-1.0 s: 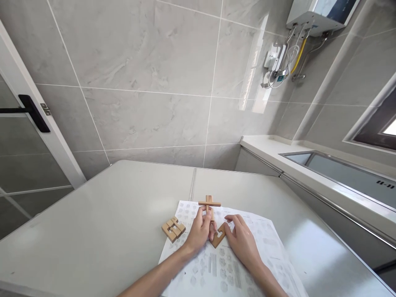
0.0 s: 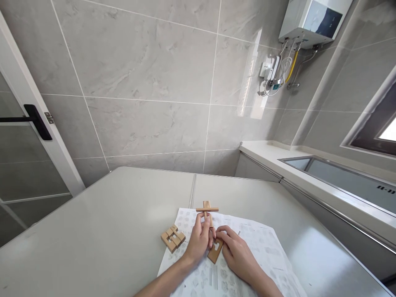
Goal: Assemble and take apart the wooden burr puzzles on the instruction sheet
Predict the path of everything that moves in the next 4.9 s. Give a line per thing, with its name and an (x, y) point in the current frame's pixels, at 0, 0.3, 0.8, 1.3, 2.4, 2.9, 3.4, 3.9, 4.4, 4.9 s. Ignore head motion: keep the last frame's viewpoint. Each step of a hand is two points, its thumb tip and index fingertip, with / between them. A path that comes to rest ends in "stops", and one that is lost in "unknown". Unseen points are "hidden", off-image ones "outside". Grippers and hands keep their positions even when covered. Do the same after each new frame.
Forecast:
dark wooden cross burr puzzle: (207, 210) (206, 208) (206, 208) (210, 210) (217, 215) (220, 218) (220, 219) (222, 221) stops
flat notched dark wooden piece: (217, 249) (216, 241) (217, 249) (223, 244) (236, 213) (232, 216) (230, 216) (228, 219) (224, 219) (221, 221)
left hand: (211, 215)/(213, 219) (210, 214)/(212, 218) (210, 214)/(212, 219) (214, 215)/(213, 225) (219, 221)/(218, 229) (223, 225)/(223, 232) (223, 226)/(225, 232) (226, 229)/(227, 235) (225, 230)/(226, 237) (226, 230)/(224, 242)
right hand: (226, 243)/(214, 241) (227, 246)/(217, 236) (226, 246)/(223, 245) (229, 233)/(229, 237) (240, 220)/(241, 215) (237, 221)/(236, 217) (236, 222)/(235, 217) (236, 222)/(231, 218) (232, 224)/(226, 223) (230, 225)/(224, 226)

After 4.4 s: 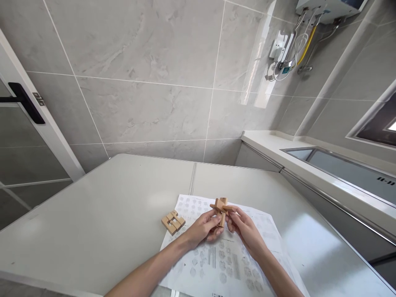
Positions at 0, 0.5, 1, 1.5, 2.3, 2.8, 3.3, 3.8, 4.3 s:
dark wooden cross burr puzzle: (221, 210) (222, 209) (222, 208) (220, 207) (244, 203) (259, 207) stops
flat notched dark wooden piece: (223, 205) (220, 208) (220, 206) (219, 207) (244, 203) (259, 208) stops
left hand: (223, 216)/(224, 222) (224, 216)/(221, 227) (221, 211)/(218, 224) (216, 204)/(220, 218) (217, 204)/(220, 216) (218, 207)/(220, 218) (226, 216)/(223, 223) (192, 221)/(193, 210) (180, 224)/(173, 208)
right hand: (231, 210)/(224, 209) (228, 211)/(222, 212) (229, 212)/(222, 216) (228, 212)/(223, 220) (243, 205)/(246, 211) (257, 202)/(258, 211) (236, 206)/(242, 217) (222, 213)/(225, 222) (219, 216)/(223, 225)

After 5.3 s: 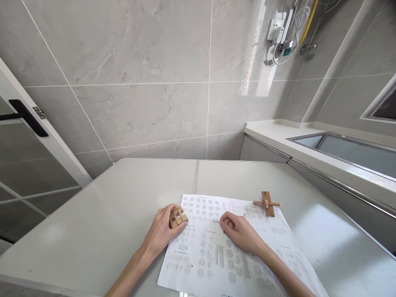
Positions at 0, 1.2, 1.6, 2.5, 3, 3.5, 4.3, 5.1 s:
small light wooden burr puzzle: (178, 217) (218, 226) (218, 223) (216, 220) (217, 221) (217, 222) (211, 216) (214, 210)
left hand: (184, 222)/(178, 209) (216, 238)/(217, 213) (215, 232)/(216, 207) (221, 236)/(219, 211) (224, 242)/(220, 214) (223, 243)/(220, 217) (222, 227)/(214, 208) (220, 222)/(215, 201)
right hand: (221, 223)/(222, 229) (225, 238)/(229, 235) (223, 234)/(226, 229) (224, 221)/(221, 219) (226, 220)/(223, 218) (225, 221)/(222, 219) (225, 220)/(223, 215) (222, 227)/(222, 227)

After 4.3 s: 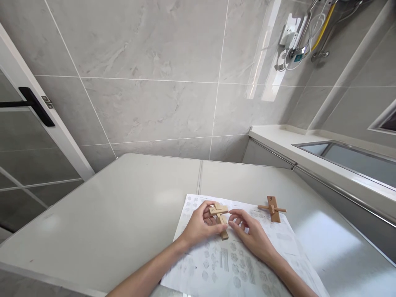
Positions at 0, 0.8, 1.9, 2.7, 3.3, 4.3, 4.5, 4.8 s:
left hand: (229, 228)/(220, 208) (226, 223)/(221, 201) (232, 237)/(228, 212) (233, 240)/(228, 214) (228, 235)/(227, 214) (230, 231)/(228, 212) (231, 231)/(228, 212) (232, 236)/(228, 208)
right hand: (231, 221)/(228, 216) (228, 228)/(227, 228) (234, 222)/(228, 218) (233, 223)/(228, 219) (233, 221)/(228, 218) (233, 222)/(228, 215) (232, 223)/(227, 216) (235, 219)/(229, 211)

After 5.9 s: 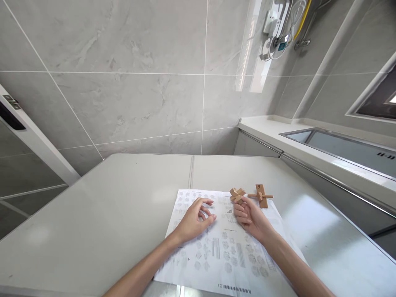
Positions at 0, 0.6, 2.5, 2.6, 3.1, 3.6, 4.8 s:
dark wooden cross burr puzzle: (261, 196) (261, 196) (261, 196) (261, 196) (261, 196) (261, 196) (268, 183)
flat notched dark wooden piece: (260, 196) (260, 196) (260, 196) (260, 196) (260, 196) (260, 196) (268, 183)
small light wooden burr puzzle: (238, 196) (244, 191) stops
left hand: (216, 216)/(215, 206) (213, 213)/(214, 209) (190, 187)/(190, 193) (191, 186)/(190, 193) stops

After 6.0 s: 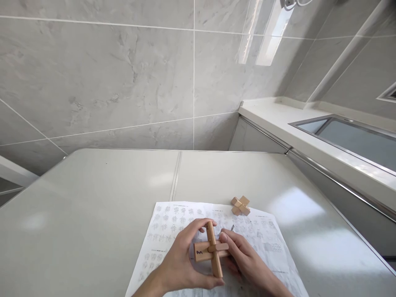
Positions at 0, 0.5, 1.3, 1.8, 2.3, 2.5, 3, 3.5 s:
dark wooden cross burr puzzle: (213, 249) (213, 245) (212, 228) (214, 232) (213, 232) (217, 224) (222, 229) (223, 244)
flat notched dark wooden piece: (218, 247) (218, 242) (219, 228) (220, 231) (219, 232) (219, 242) (180, 217) (167, 218)
left hand: (224, 290)/(215, 226) (229, 286)/(217, 221) (214, 248)/(217, 226) (206, 238)/(213, 235) (207, 237)/(207, 237) (207, 244)/(208, 242) (172, 201)/(177, 201) (167, 203)/(164, 212)
right hand: (219, 234)/(224, 256) (221, 231)/(216, 245) (222, 233)/(218, 246) (221, 236)/(222, 256) (222, 237)/(219, 256) (225, 234)/(227, 257) (228, 228)/(220, 245) (226, 234)/(221, 252)

